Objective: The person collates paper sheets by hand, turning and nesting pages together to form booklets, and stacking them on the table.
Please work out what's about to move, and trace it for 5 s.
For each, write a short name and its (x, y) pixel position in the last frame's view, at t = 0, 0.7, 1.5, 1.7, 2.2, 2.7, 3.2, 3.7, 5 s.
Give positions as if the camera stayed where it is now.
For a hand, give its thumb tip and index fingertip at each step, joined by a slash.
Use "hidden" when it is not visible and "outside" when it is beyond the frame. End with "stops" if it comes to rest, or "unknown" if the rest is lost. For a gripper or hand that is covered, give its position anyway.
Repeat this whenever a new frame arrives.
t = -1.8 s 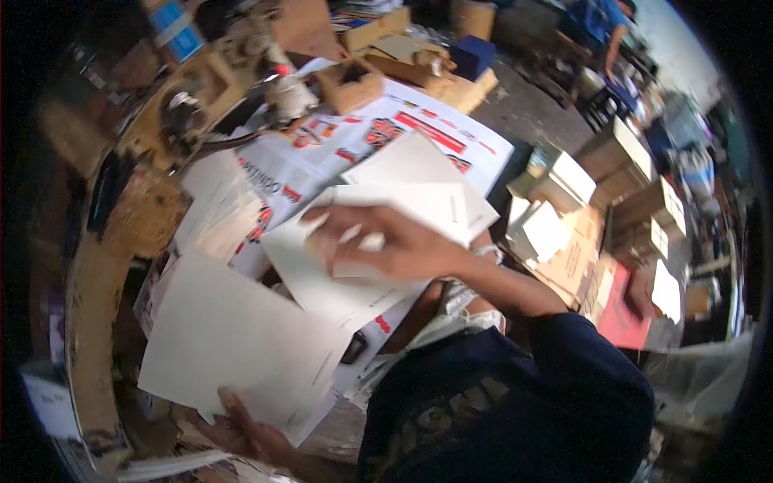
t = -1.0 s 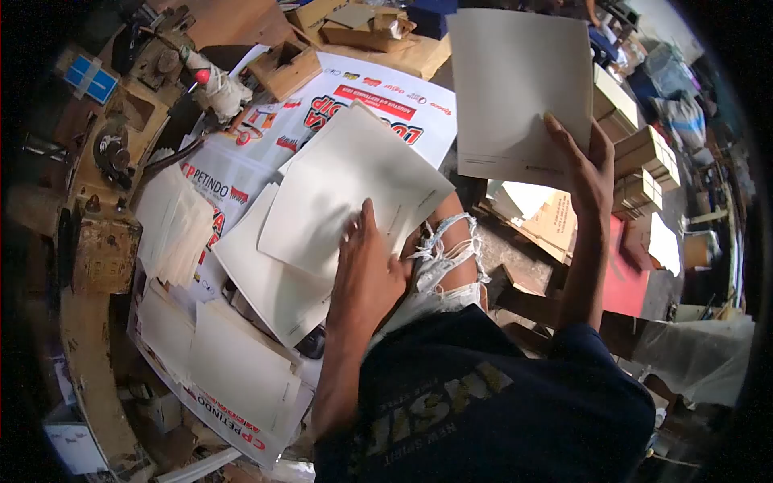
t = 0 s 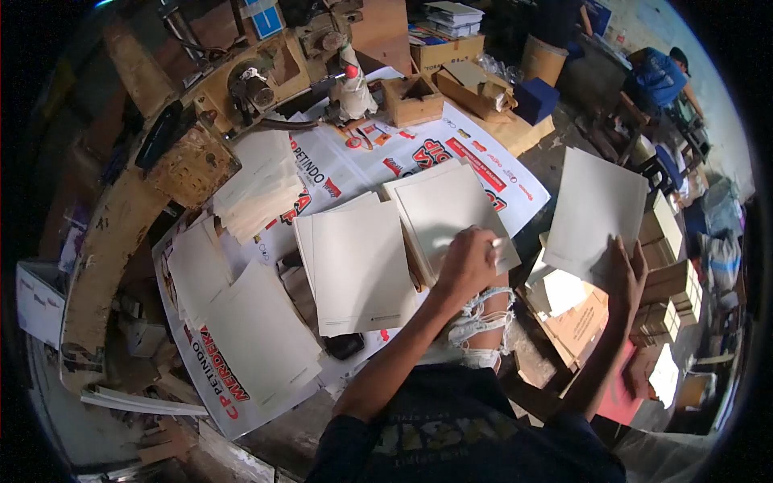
folded cream paper sheets: (595, 217) (588, 182) (470, 229) (488, 215) (372, 255) (380, 246) (245, 346) (177, 303) (194, 267)
left hand: (500, 256)/(489, 238) (454, 258)/(448, 266) (381, 306)/(372, 305) (355, 302)/(350, 304) (319, 375)/(285, 341) (254, 373)/(251, 378) (235, 378)/(222, 368) (168, 336)/(164, 330) (377, 308)/(367, 304)
right hand: (617, 241)/(620, 230) (615, 202)/(619, 189) (496, 236)/(515, 225) (514, 226)/(512, 209) (409, 257)/(413, 229) (395, 260)/(396, 242) (280, 352)/(267, 316) (294, 14)/outside (489, 233)/(499, 211)

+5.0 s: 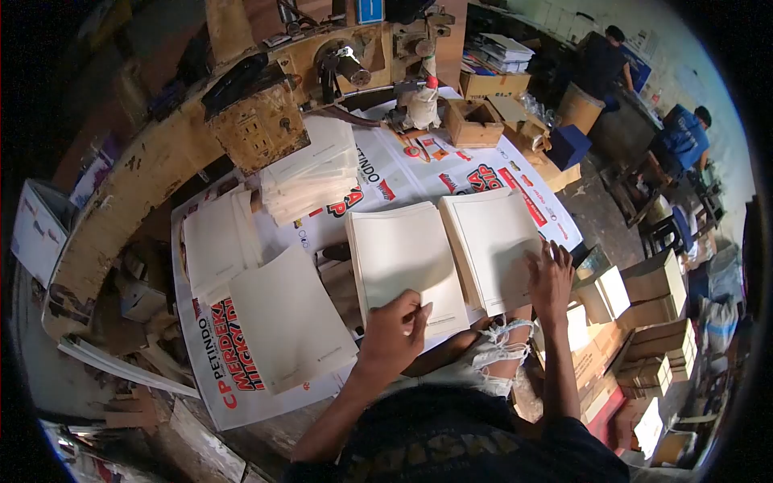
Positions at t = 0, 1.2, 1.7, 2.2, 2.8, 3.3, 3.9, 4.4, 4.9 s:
folded cream paper sheets: (498, 248) (412, 266) (396, 260) (268, 313) (479, 256) (621, 258) (501, 253) (514, 241) (407, 281)
left hand: (432, 314)/(421, 309) (317, 362)/(307, 353) (257, 365)/(258, 371) (243, 359)/(230, 346) (427, 267)/(407, 233) (540, 282)/(531, 277) (458, 328)/(450, 293) (415, 312)/(407, 318) (318, 366)/(305, 338)
right hand: (534, 262)/(546, 243) (466, 259)/(468, 245) (438, 262)/(437, 233) (299, 334)/(295, 298) (530, 290)/(519, 267) (641, 286)/(643, 273) (551, 249)/(546, 248) (548, 256)/(551, 235) (462, 269)/(464, 254)

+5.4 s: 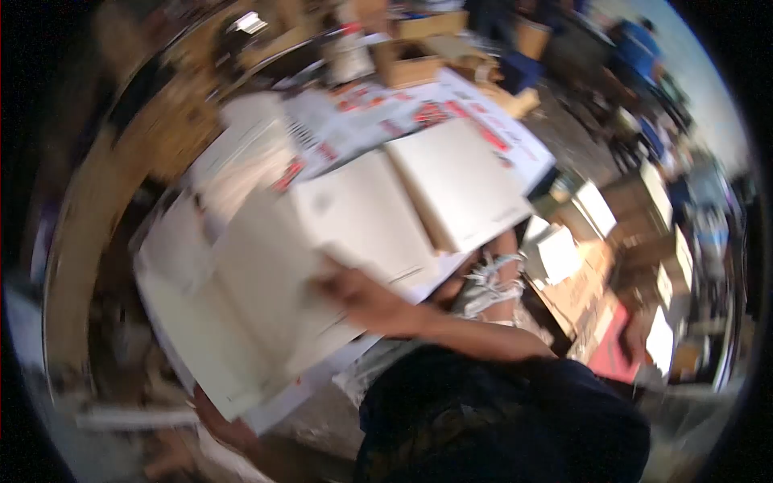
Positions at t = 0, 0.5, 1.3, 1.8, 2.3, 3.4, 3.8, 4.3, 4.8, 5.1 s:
folded cream paper sheets: (260, 290) (218, 275) (178, 258) stops

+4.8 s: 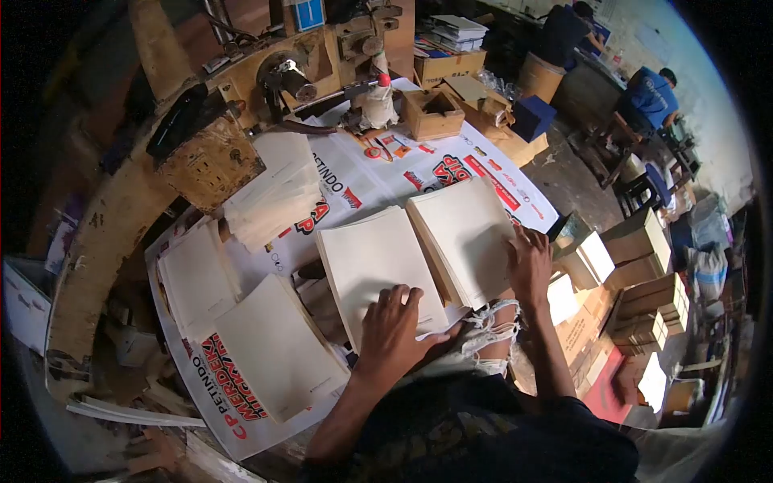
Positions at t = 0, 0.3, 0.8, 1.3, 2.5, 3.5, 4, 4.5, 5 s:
folded cream paper sheets: (469, 239) (480, 233) (375, 276) (341, 287) (580, 202) (511, 239) (492, 251) (383, 275) (368, 274)
left hand: (432, 326)/(416, 294) (405, 317)/(397, 311) (337, 386)/(303, 342) (259, 399)/(255, 396) (494, 258)/(474, 223) (500, 292)/(494, 271) (391, 321)/(386, 310) (330, 391)/(299, 356) (266, 401)/(269, 407)
right hand: (511, 245)/(517, 226) (518, 238)/(522, 228) (449, 261)/(445, 247) (415, 269)/(412, 247) (595, 233)/(597, 222) (543, 241)/(544, 229) (520, 263)/(525, 237) (438, 268)/(437, 246) (411, 282)/(410, 260)

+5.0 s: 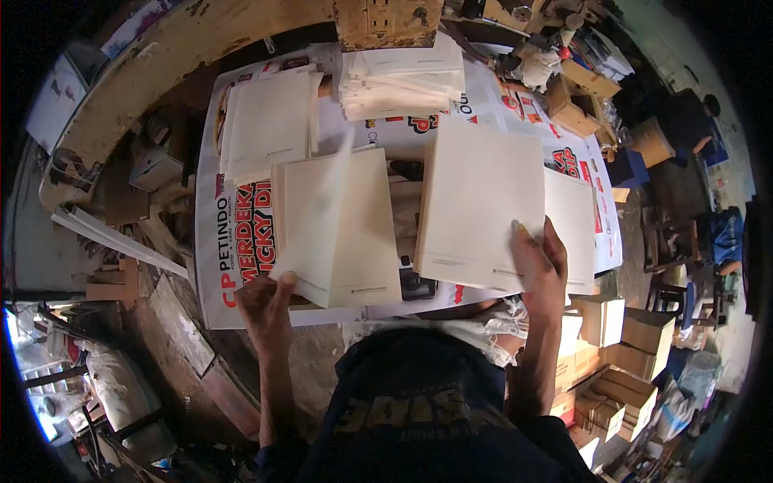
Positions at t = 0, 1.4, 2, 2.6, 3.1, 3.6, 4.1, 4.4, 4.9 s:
folded cream paper sheets: (486, 203) (285, 111) (274, 108) stops
folded cream paper sheets: (571, 223) (571, 223) (571, 223) (582, 242) (547, 236) (496, 228) (342, 219) (308, 241) (634, 266)
left hand: (294, 279)/(292, 286) (270, 161)/(267, 127) (281, 159)/(263, 142) (508, 312)/(509, 274) (425, 324)/(420, 238) (330, 278)/(326, 276) (267, 263)/(263, 246) (293, 277)/(259, 236) (589, 234)/(579, 223)
right hand: (519, 235)/(522, 215) (524, 307)/(522, 293) (579, 272)/(608, 259) (602, 276)/(608, 269) (574, 279)/(580, 263) (529, 263)/(535, 243) (394, 262)/(407, 218) (398, 294)/(399, 234) (632, 312)/(629, 300)

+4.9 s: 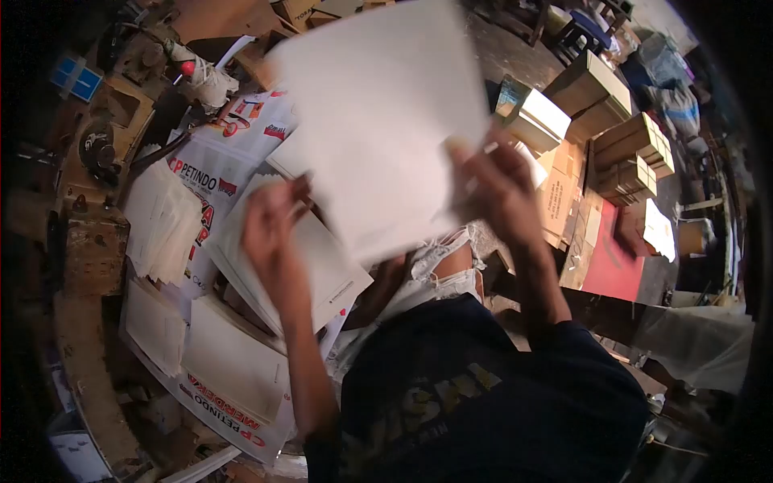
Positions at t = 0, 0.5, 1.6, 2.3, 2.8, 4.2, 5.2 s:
folded cream paper sheets: (384, 127) (496, 71) (389, 157) (350, 155) (282, 266) (150, 328) (122, 355)
left hand: (286, 199)/(291, 187) (430, 196)/(396, 172) (379, 278)/(344, 259) (277, 324)/(276, 321) (270, 388)/(246, 373) (163, 363)/(146, 360) (270, 329)/(244, 316)
right hand: (457, 156)/(448, 144) (544, 97)/(539, 80) (441, 148)/(445, 132) (393, 153)/(405, 118) (317, 247)/(322, 212) unknown

